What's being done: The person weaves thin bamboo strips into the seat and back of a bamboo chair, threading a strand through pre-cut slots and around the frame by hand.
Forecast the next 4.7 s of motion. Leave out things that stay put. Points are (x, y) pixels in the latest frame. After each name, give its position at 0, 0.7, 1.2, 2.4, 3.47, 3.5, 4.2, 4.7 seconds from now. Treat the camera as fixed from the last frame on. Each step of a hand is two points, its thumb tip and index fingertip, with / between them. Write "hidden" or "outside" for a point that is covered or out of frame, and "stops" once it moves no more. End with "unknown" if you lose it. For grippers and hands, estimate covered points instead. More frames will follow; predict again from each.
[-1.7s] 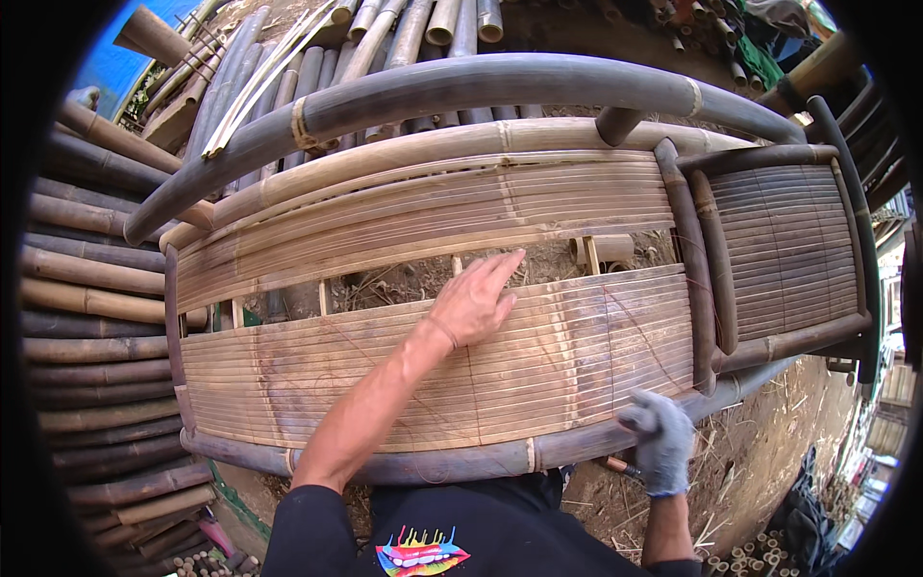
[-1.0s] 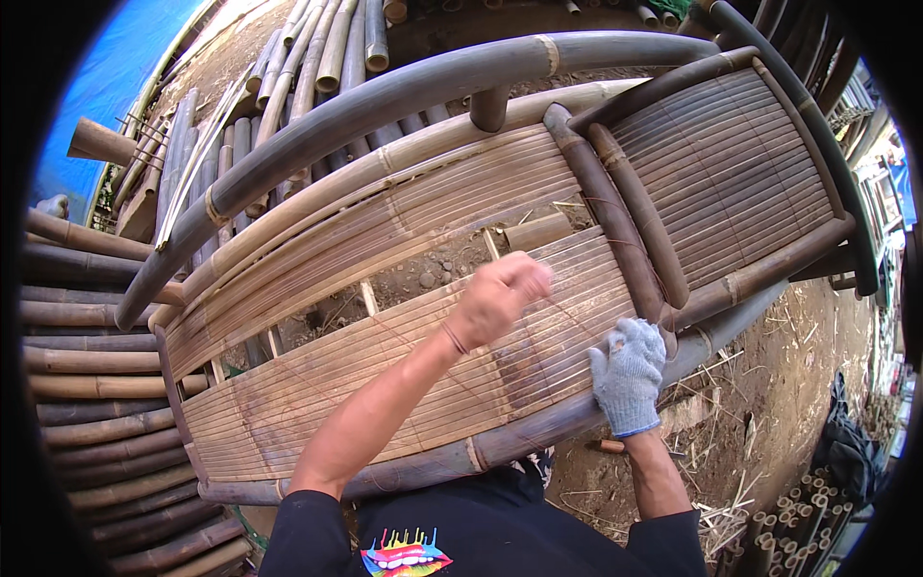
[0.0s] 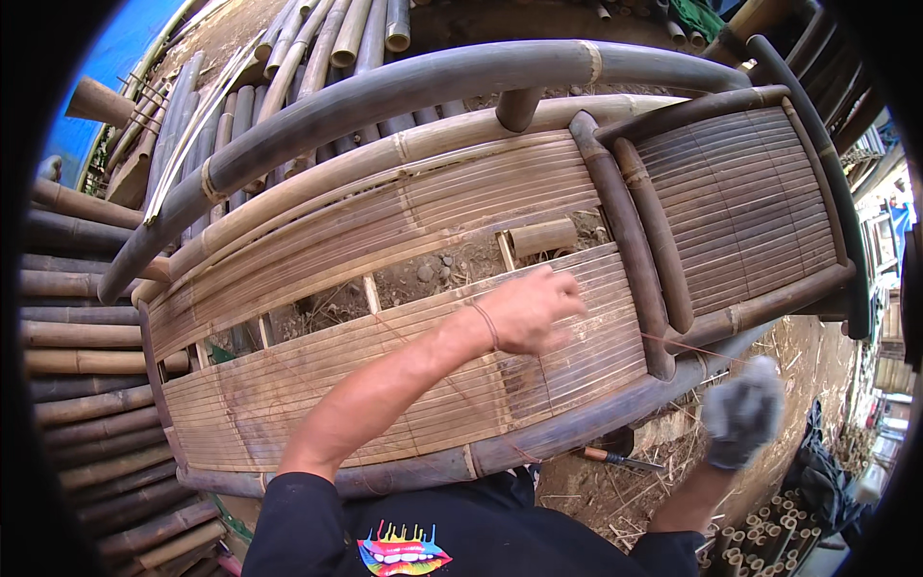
thin copper-colored binding strand: (656, 339) (606, 319) (526, 262) (577, 299) (541, 330) (536, 328) (550, 315) (550, 315)
long thin bamboo slat: (310, 284) (310, 284) (310, 284) (310, 284) (310, 284) (310, 284) (309, 289) (302, 320)
left hand: (566, 335)/(578, 308) (594, 320)/(588, 316) (481, 271)/(479, 255) (509, 275)/(498, 287) (512, 282)/(505, 285) (511, 281)/(504, 283) (377, 277)/(367, 264) (395, 294)/(378, 288)
right hand: (769, 388)/(751, 363) (606, 347)/(618, 301) (531, 257)/(530, 256) (550, 264)/(563, 240) (558, 345)/(564, 347) (533, 357)/(539, 359) (544, 226)/(547, 212) (555, 222)/(563, 227)

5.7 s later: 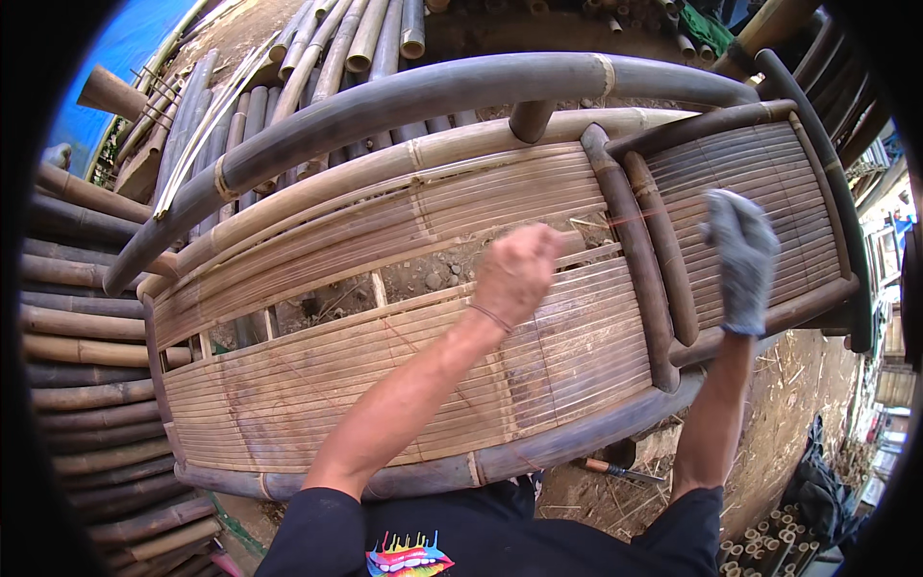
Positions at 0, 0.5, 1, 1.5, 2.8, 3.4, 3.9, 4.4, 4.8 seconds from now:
thin copper-colored binding strand: (613, 224) (523, 268) (528, 278) (558, 308) (579, 308) (569, 301) stops
thin copper-colored binding strand: (411, 346) (411, 346) (411, 346) (411, 346) (411, 346) (477, 411) (421, 297) (394, 332) (458, 404)
left hand: (560, 236)/(552, 250) (502, 271)/(502, 269) (523, 267)/(521, 272) (510, 276)/(506, 289) (518, 289)/(515, 275) (462, 403)/(472, 386) (394, 296)/(404, 286) (389, 307)/(391, 288) (500, 476)/(503, 468)
right hand: (715, 201)/(708, 194) (542, 257)/(547, 259) (537, 286)/(534, 268) (661, 311)/(695, 274) (628, 332)/(626, 351) (502, 453)/(503, 452) (418, 291)/(426, 289) (449, 362)/(447, 362) (401, 341)/(416, 367)

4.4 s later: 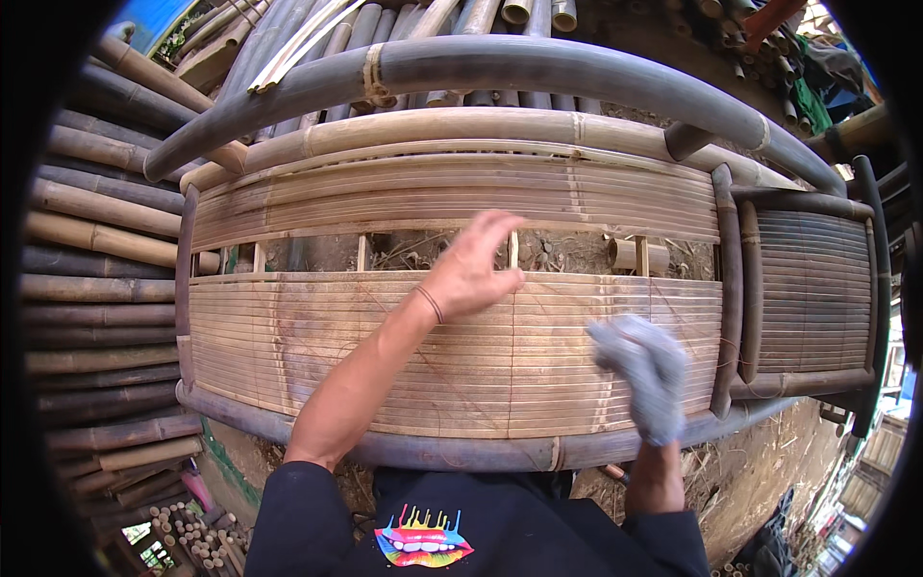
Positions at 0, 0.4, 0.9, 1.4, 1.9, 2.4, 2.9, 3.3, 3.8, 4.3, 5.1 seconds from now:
thin copper-colored binding strand: (562, 303) (601, 391) (555, 314) (592, 317) (565, 321) stops
thin copper-colored binding strand: (440, 375) (440, 375) (440, 375) (440, 375) (470, 441) (362, 238) (358, 270) (348, 345) (419, 382) (325, 438) (387, 259)
left hand: (529, 272)/(532, 252) (608, 467)/(614, 459) (507, 271)/(495, 285) (494, 307)/(501, 283) (504, 420)/(508, 405) (337, 247)/(354, 238) (362, 257)/(362, 258) (348, 252)/(345, 236) (508, 486)/(507, 477) outside (374, 256)/(376, 258)
right hand: (603, 347)/(600, 347) (540, 311)/(537, 340) (577, 321)/(593, 353) (684, 343)/(664, 345) (502, 442)/(526, 396) (520, 236)/(535, 246) (405, 254)/(420, 243) (530, 448)/(505, 427) (564, 272)/(567, 288) (379, 297)/(397, 321) (431, 218)/(449, 246)

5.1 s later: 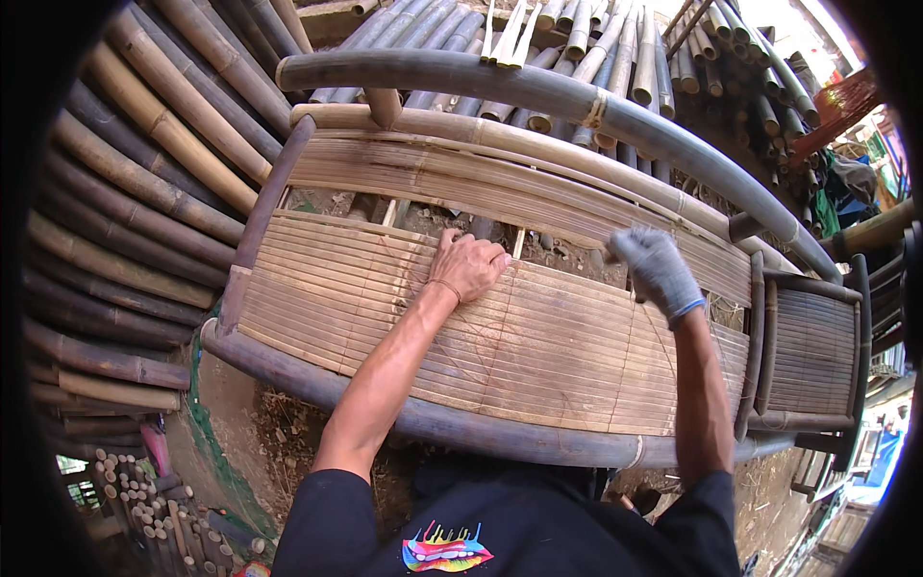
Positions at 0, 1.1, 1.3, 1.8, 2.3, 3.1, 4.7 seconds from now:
thin copper-colored binding strand: (562, 255) (547, 324) (548, 321) (535, 340) (535, 340) hidden hidden
thin copper-colored binding strand: (461, 329) (461, 329) (461, 329) (465, 335) (572, 322) (465, 216) (396, 238)
left hand: (505, 256)/(496, 260) (500, 259)/(496, 259) (501, 267)/(502, 259) (464, 364)/(479, 325) (419, 258)/(420, 245) (362, 198)/(367, 199) (370, 242)/(365, 258)
right hand: (612, 234)/(608, 259) (571, 383)/(579, 388) (586, 375)/(589, 376) (564, 397)/(600, 362) (744, 370)/(736, 371) (608, 225)/(610, 233) (402, 235)/(408, 206)

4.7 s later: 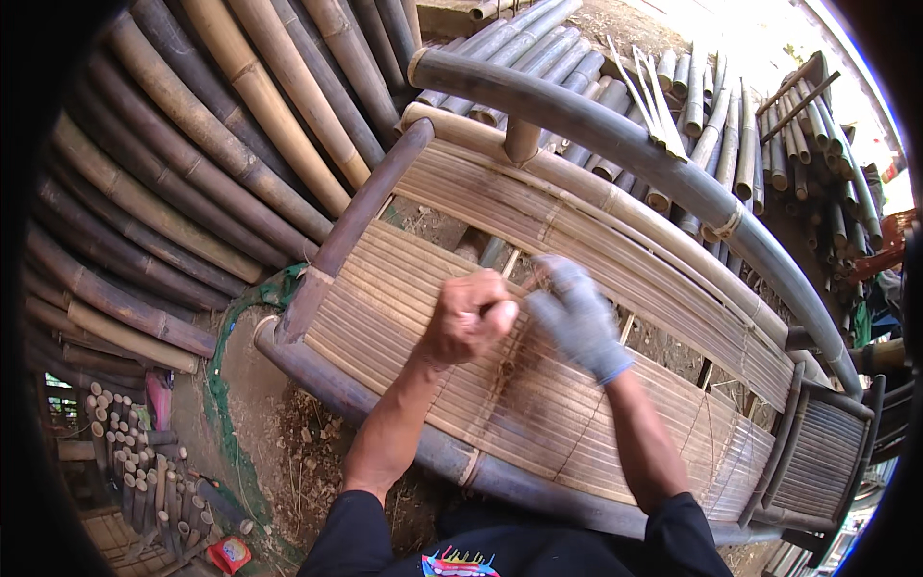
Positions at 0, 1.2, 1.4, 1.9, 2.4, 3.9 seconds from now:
thin copper-colored binding strand: (519, 296) (503, 329) (503, 329) (552, 287) (526, 268) (534, 239)
long thin bamboo slat: (580, 277) (571, 305) (570, 304) stops
left hand: (507, 304)/(495, 318) (494, 249)/(481, 254) (477, 241)/(463, 249) (557, 298)/(536, 295) (504, 256)/(504, 252) (503, 266)/(495, 271)
right hand: (531, 297)/(541, 266) (682, 356)/(684, 355) (685, 364)/(688, 371) (553, 316)/(554, 252) (558, 283)/(562, 292) (643, 204)/(617, 240)

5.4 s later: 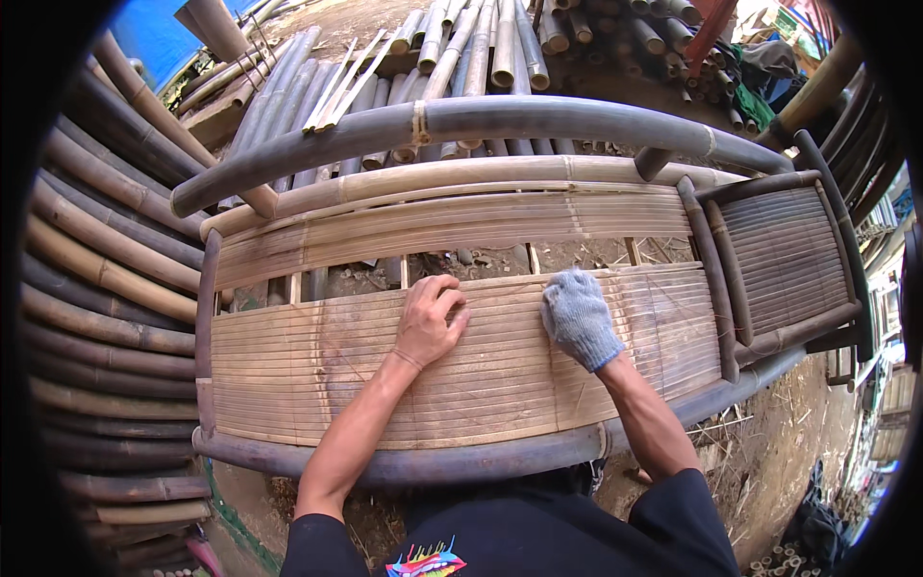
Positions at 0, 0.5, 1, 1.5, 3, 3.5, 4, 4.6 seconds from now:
thin copper-colored binding strand: (587, 368) (587, 368) (587, 368) (587, 368) (587, 368) (587, 368) (635, 344) (582, 254)
thin copper-colored binding strand: (483, 353) (604, 318) (510, 270) (422, 287) (417, 282) (411, 318) (508, 328) (508, 328)
left hand: (467, 314)/(459, 301) (497, 332)/(490, 311) (379, 263)/(379, 272) (413, 291)/(411, 290) (409, 289)/(403, 304) (399, 295)/(395, 302) (592, 342)/(604, 327) (487, 268)/(496, 265)
right hand: (542, 300)/(552, 298) (749, 309)/(746, 306) (701, 260)/(703, 258) (424, 286)/(431, 286) (471, 248)/(497, 279) (469, 366)/(476, 363) (647, 392)/(663, 383) (604, 257)/(609, 260)

